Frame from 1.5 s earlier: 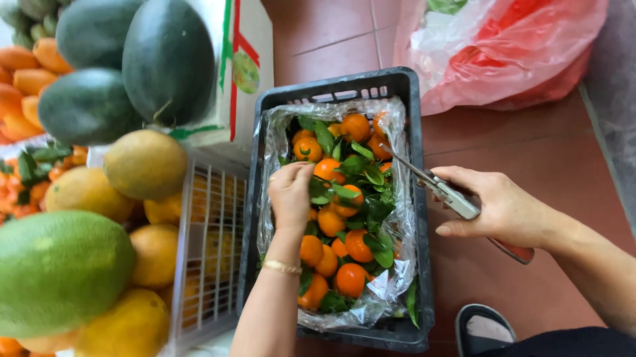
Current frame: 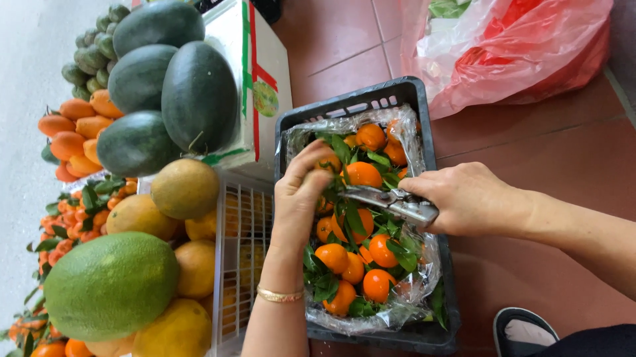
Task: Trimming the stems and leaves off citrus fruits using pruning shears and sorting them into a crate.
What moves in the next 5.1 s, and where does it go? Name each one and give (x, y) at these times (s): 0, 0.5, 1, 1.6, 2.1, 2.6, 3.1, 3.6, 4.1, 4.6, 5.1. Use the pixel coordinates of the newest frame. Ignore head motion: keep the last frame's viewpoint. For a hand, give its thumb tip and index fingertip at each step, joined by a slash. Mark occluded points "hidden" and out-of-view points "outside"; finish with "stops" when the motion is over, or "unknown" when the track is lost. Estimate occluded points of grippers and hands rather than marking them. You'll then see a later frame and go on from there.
metal pruning shears: (397, 203) (401, 202) (404, 161) (383, 177) (431, 193) (438, 193) (441, 190) (440, 195) (441, 196) (448, 183) (476, 197)
leafy pair of tangerines: (358, 196) (356, 207) (372, 213) (387, 220) (371, 209) (373, 213) (375, 216) (375, 215) (376, 219) (374, 215) (349, 218)
left hand: (320, 163)/(328, 153) (331, 203)/(353, 203) (348, 208)/(371, 213) (375, 215)/(396, 207) (353, 204)/(376, 198) (358, 205)/(362, 194) (362, 206)/(363, 198) (365, 207)/(368, 194) (367, 212)/(366, 201) (360, 209)/(361, 202) (329, 203)/(367, 189)
right hand: (421, 229)/(401, 186) (410, 232)/(396, 192) (398, 198)/(393, 151) (398, 194)/(386, 169) (464, 193)/(441, 175) (475, 174)/(455, 172) (467, 157)/(458, 168) (466, 166)/(456, 172) (465, 164)/(461, 174) (475, 176)/(471, 168) (481, 233)/(457, 187)

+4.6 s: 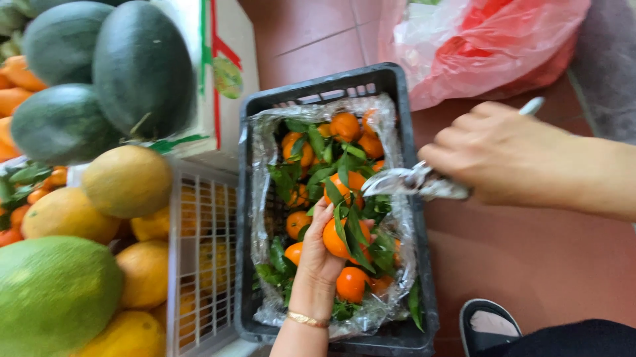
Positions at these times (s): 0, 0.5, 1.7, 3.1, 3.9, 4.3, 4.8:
metal pruning shears: (425, 181) (451, 197) (471, 194) (469, 196) (470, 197) (466, 199) (464, 201)
leafy pair of tangerines: (346, 213) (320, 218) (254, 215) hidden hidden hidden hidden
glossy tangerine with leaves: hidden (356, 248) (356, 248) (356, 248) (329, 227) (303, 212) (294, 203)
left hand: (332, 207)/(333, 198) (299, 201)/(340, 186) (240, 204)/(247, 179) (347, 195)/(354, 194) (340, 249)/(327, 222) (302, 221)/(294, 195) (300, 214)/(279, 205)
right hand: (453, 175)/(450, 167) (455, 233)/(433, 185) (466, 232)/(448, 177) (470, 236)/(446, 180) (468, 240)/(443, 180) (464, 239)/(444, 184) (463, 241)/(442, 185)

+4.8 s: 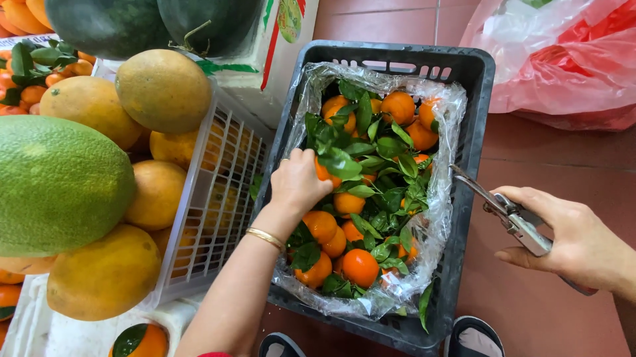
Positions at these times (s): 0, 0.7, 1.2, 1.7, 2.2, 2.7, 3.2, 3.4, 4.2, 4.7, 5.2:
metal pruning shears: (515, 221) (532, 218) (524, 222) (530, 226) (528, 225) (536, 227) (520, 227) (526, 230) (529, 228) (520, 227) (531, 227)
glossy tangerine with leaves: (327, 171) (303, 178) stops
round deep-orange tangerine: (360, 268) (360, 268) (367, 257) (358, 190) (329, 154) (327, 158) (292, 253) (291, 253) stops
left hand: (329, 183)/(310, 168) (390, 252)/(386, 242) (376, 266)/(371, 247) (367, 169)/(377, 180) (334, 129)/(336, 146) (334, 161)/(321, 153) (313, 262)/(291, 241) (302, 249)/(306, 248) (389, 233)/(391, 236) (391, 233)/(402, 238) (399, 237)/(393, 238)
right hand: (499, 261)/(496, 198) (516, 258)/(502, 192) (507, 255)/(494, 196) (511, 267)/(504, 201) (507, 267)/(501, 202) (514, 270)/(508, 202) (501, 265)/(492, 205) (505, 268)/(492, 205) (508, 264)/(494, 199) (501, 264)/(486, 198) (511, 266)/(497, 201)

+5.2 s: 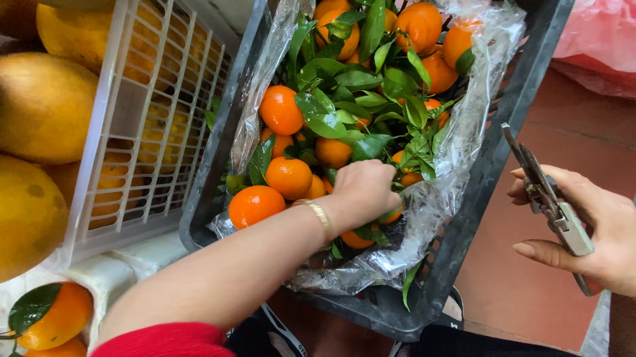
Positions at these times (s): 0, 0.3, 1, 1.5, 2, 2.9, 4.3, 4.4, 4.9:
metal pruning shears: (555, 208) (558, 212) (564, 229) (570, 231) (624, 249) (600, 221) (583, 235) stops
leafy cluster of three tangerines: (368, 218) (365, 207) (437, 121) (486, 55) (383, 203) (362, 222) (360, 233) stops
left hand: (390, 196)/(383, 197) (352, 211)/(351, 208) (339, 31)/(257, 62) outside (357, 157)/(332, 163) (404, 198)/(394, 187) (373, 152)/(365, 157) (354, 153)/(356, 156) (344, 171)/(344, 173)
right hand: (516, 248)/(521, 170) (519, 254)/(526, 177) (516, 265)/(555, 185) (521, 266)/(565, 190) (562, 289)/(592, 201) (549, 262)/(567, 177) (534, 275)/(557, 195) stops

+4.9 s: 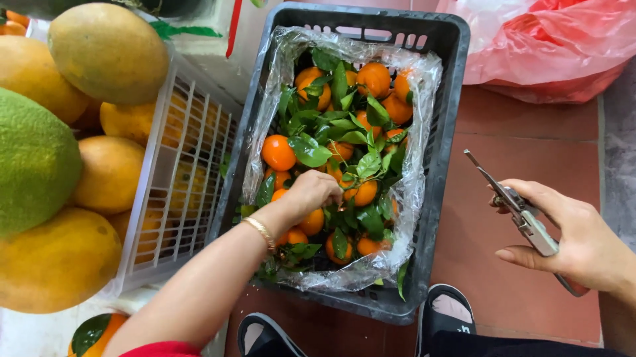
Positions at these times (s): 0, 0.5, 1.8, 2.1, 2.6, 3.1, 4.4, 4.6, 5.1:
metal pruning shears: (524, 218) (514, 222) (514, 211) (509, 213) (500, 198) (483, 201) (472, 199) (497, 188) (473, 209)
tangerines on a long leafy branch: hidden hidden (384, 151) (371, 158) (392, 142) (403, 168) (405, 175) (424, 163) (391, 203)
left hand: (336, 201)/(336, 202) (330, 241)/(323, 244) (393, 164)/(391, 170) (380, 171)/(364, 178) (369, 160)/(351, 172) (366, 177)/(368, 180) (367, 182)/(372, 188) (338, 131)/(345, 150) (365, 203)/(390, 173)
right hand: (499, 259)/(498, 188) (495, 264)/(490, 193) (493, 248)/(492, 185) (489, 250)/(489, 188) (476, 233)/(484, 175) (469, 232)/(472, 185) (458, 230)/(466, 184) (474, 227)/(470, 177) (462, 238)/(454, 189)

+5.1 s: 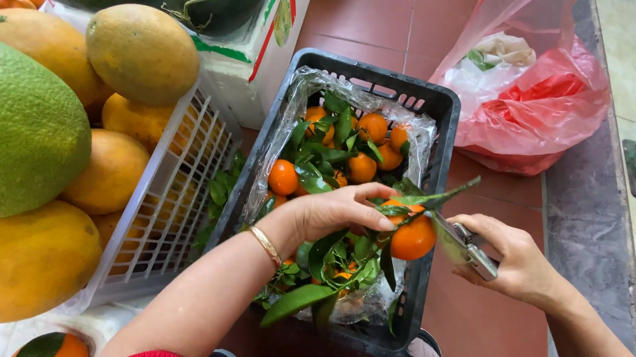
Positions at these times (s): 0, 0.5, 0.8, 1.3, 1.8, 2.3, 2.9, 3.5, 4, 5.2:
metal pruning shears: (467, 246) (474, 259) (470, 259) (470, 258) (464, 251) (475, 234) (516, 233) (515, 244) (498, 246) (486, 244)
tangerines on a long leafy branch: (406, 229) (387, 220) (385, 224) (386, 226) (384, 227) (373, 212) (367, 175) (378, 194) (373, 210) (367, 209)
left hand: (390, 225)/(403, 203) (371, 225)/(381, 196) (372, 229)/(382, 198) (372, 232)/(382, 202) (371, 205)/(383, 204) (371, 197)/(370, 205) (368, 166)/(369, 157) (386, 193)/(375, 185) (365, 204)/(364, 206) (342, 167)/(340, 170)
right hand: (456, 272)/(451, 226) (469, 290)/(457, 244) (461, 288)/(451, 245) (461, 286)/(450, 247) (457, 278)/(449, 239) (458, 262)/(457, 231) (494, 265)/(490, 227) (494, 276)/(489, 238) (480, 272)/(474, 237) (470, 271)/(465, 236)

